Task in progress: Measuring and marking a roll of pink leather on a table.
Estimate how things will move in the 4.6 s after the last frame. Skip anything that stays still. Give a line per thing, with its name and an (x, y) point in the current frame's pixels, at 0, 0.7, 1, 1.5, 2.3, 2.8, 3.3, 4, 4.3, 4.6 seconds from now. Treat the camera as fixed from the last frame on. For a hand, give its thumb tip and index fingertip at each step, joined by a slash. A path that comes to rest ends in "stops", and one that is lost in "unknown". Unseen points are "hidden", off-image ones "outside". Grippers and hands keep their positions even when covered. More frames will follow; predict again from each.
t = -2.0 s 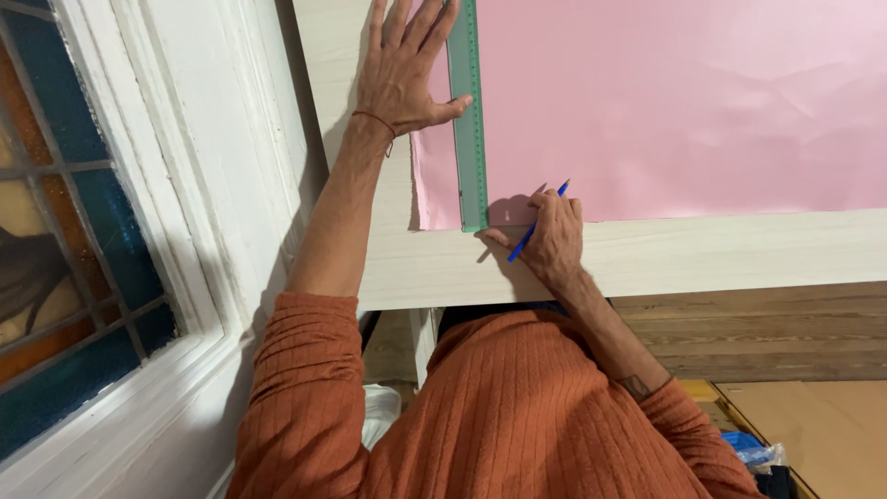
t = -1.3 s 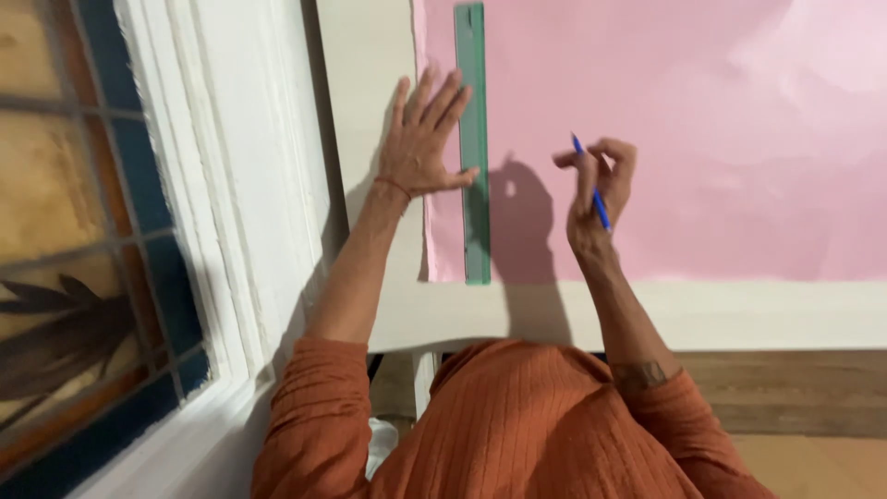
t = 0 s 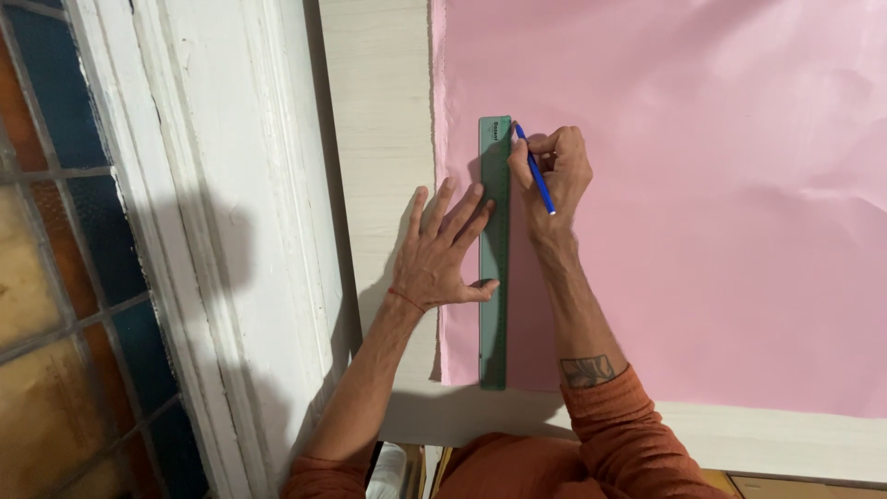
green plastic ruler: (493, 254) (497, 256) (498, 277) (453, 318) (658, 312) outside outside outside outside outside
blue ballpoint pen: (535, 169) (552, 164) (648, 297) outside outside outside outside outside outside outside
left hand: (496, 278)/(493, 201) (499, 276)/(497, 200) (496, 293)/(498, 220) (462, 328)/(440, 274) (661, 380)/(636, 328) outside outside outside outside outside
right hand: (520, 140)/(532, 151) (534, 137)/(548, 146) (645, 260)/(646, 247) (717, 487)/(699, 461) outside outside outside outside outside outside

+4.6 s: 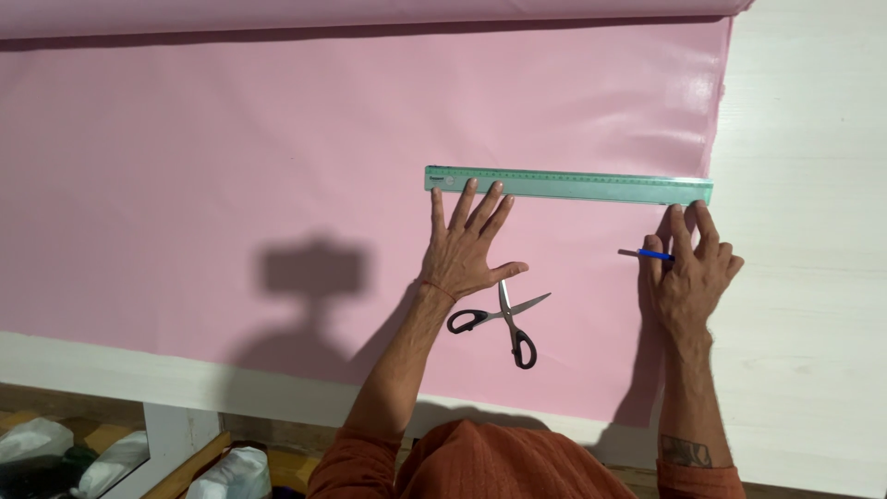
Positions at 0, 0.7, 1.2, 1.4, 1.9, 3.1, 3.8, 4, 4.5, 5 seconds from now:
green plastic ruler: (567, 186) (568, 184) (572, 181) (575, 181) (579, 186) (555, 210) (330, 193) (337, 181) (337, 169) (337, 170)
blue ballpoint pen: (654, 255) (661, 253) (664, 252) (667, 252) (561, 177) hidden (485, 262) (457, 245) (452, 230) (455, 229)
left hand: (529, 270)/(510, 196) (530, 266)/(513, 196) (530, 264)/(514, 197) (530, 264)/(515, 196) (532, 265)/(514, 203) (513, 287)/(498, 221) (307, 258)/(292, 207) (315, 248)/(302, 192) (322, 243)/(306, 183) (321, 242)/(300, 181)
right hand: (649, 232)/(675, 203) (651, 229)/(680, 202) (654, 227)/(685, 198) (656, 228)/(687, 199) (536, 174)/(542, 170) unknown

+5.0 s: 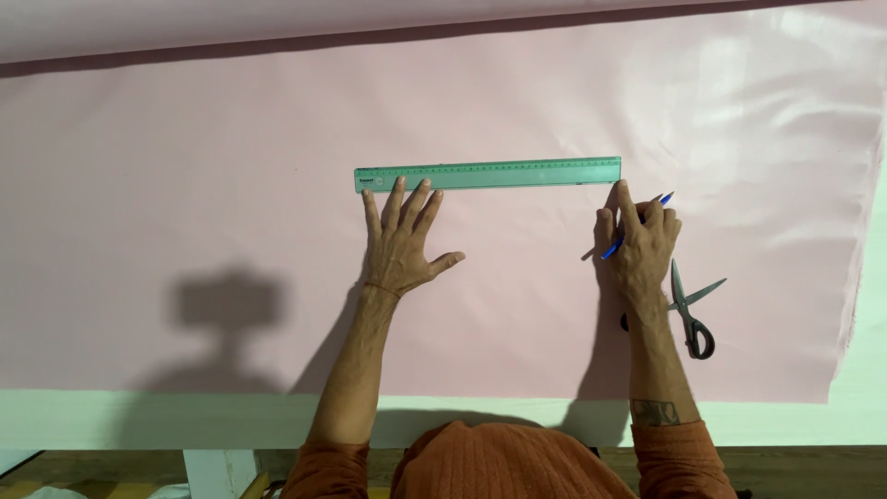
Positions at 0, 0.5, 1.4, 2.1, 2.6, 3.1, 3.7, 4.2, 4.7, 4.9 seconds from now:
green plastic ruler: (488, 175) (490, 172) (490, 170) (490, 169) (488, 171) (487, 175) (484, 193) (460, 202) (455, 188) (455, 190)
blue ballpoint pen: (638, 226) (639, 221) (640, 219) (639, 218) (499, 163) (481, 154) (823, 181) (645, 289) (588, 236) (587, 243)
right hand: (598, 206)/(615, 181) (602, 202)/(621, 175) (603, 200)/(621, 175) (604, 197)/(621, 170) (478, 167)/(489, 156) (464, 159)/(476, 152) (797, 167)/(817, 161) (644, 252)/(642, 236) (561, 224)/(564, 194) (557, 223)/(567, 195)

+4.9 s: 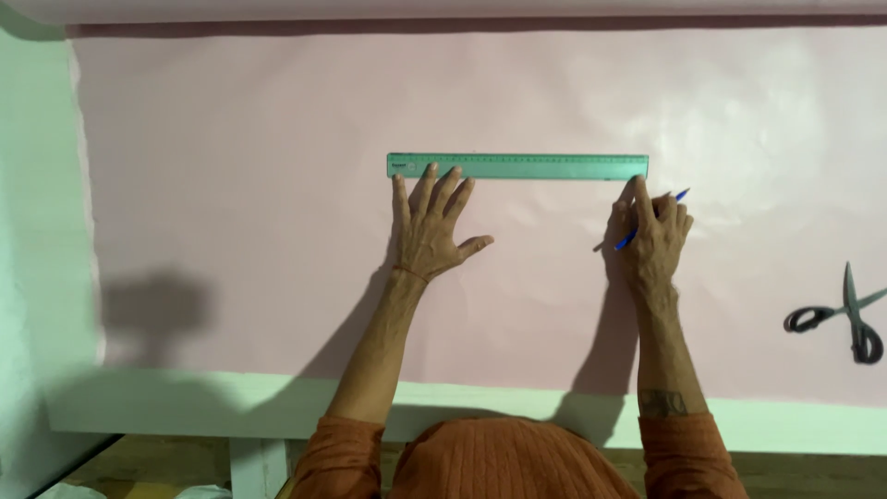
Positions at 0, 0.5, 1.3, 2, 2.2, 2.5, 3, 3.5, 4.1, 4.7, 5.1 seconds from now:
green plastic ruler: (517, 166) (512, 164) (513, 162) (511, 163) (511, 168) (511, 166) (489, 160) (413, 196) (448, 169) (447, 161) (447, 160)
blue ballpoint pen: (651, 220) (649, 215) (650, 213) (493, 149) (428, 143) (422, 143) (724, 145) (653, 243) (580, 218) stops
left hand: (493, 240)/(471, 179) (492, 236)/(471, 176) (492, 234)/(470, 174) (485, 235)/(459, 185) (474, 244)/(450, 209) (470, 245)/(449, 211) (468, 234)/(441, 172) (395, 260)/(368, 208) (422, 242)/(400, 180) (424, 239)/(401, 173) (424, 236)/(402, 171)
right hand: (619, 201)/(632, 173) (617, 197)/(628, 172) (616, 195)/(627, 169) (468, 149)/(479, 138) (408, 152)/(421, 137) (406, 151)/(419, 137) (692, 149)/(706, 140) (634, 206)/(635, 187) (563, 199)/(558, 179) (565, 196)/(563, 174) (561, 194)/(563, 168)

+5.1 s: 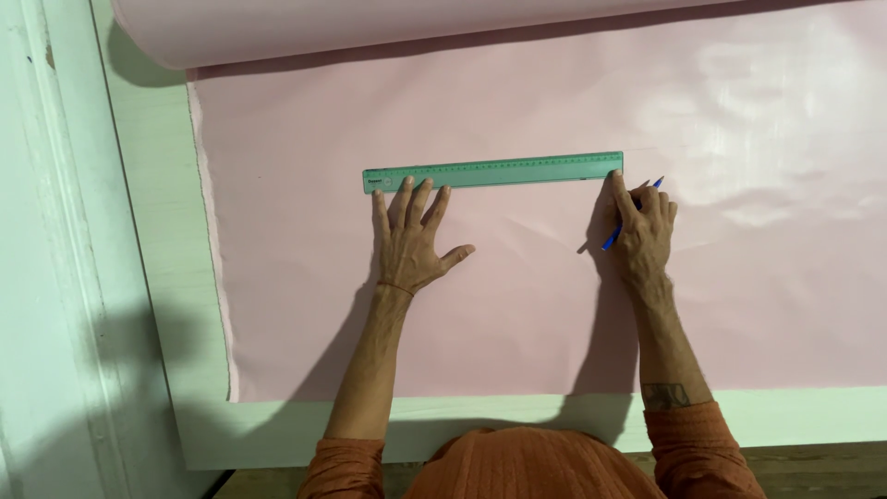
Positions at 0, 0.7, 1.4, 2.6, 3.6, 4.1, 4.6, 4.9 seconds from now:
green plastic ruler: (492, 173) (491, 172) (481, 171) (472, 201) (463, 186) stops
blue ballpoint pen: (632, 215) (518, 163) (514, 147) (629, 232) (622, 225) stops
left hand: (474, 250)/(449, 188) (472, 248)/(445, 188) (463, 245)/(435, 187) (450, 270)/(426, 216) (444, 251)/(416, 201) stops
right hand: (611, 198)/(611, 171) (488, 164)/(501, 155) (497, 155)/(506, 145) (603, 221)/(596, 199) (590, 211)/(591, 188) stops

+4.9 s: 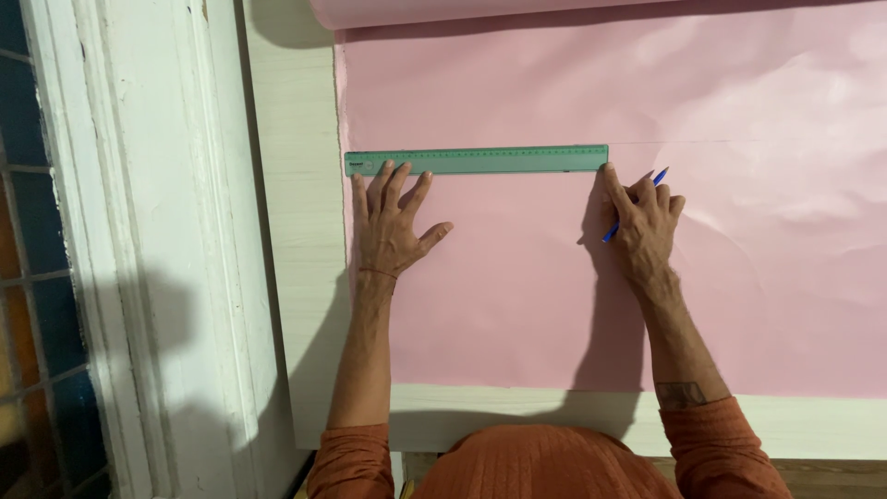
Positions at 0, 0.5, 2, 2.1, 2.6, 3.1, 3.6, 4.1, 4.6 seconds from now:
green plastic ruler: (477, 159) (477, 163) (485, 203) (495, 226) (565, 362) (483, 347) (453, 333) (478, 377) (628, 392)
blue ballpoint pen: (635, 207) (491, 144) (801, 228) (814, 274) (775, 396) (797, 438) outside (856, 364) outside
left hand: (453, 224)/(430, 174) (451, 227)/(425, 188) (464, 262)/(438, 213) (471, 284)/(447, 234) (529, 416)/(515, 359) (458, 364)/(453, 348) (481, 339)/(463, 321) (510, 377)/(464, 358) (650, 424)/(620, 393)
right hand: (606, 190)/(605, 165) (476, 143)/(485, 130) (776, 226)/(796, 218) (793, 265)/(812, 260) (759, 386)/(775, 381) (787, 456)/(762, 457) outside (817, 371)/(869, 376) outside

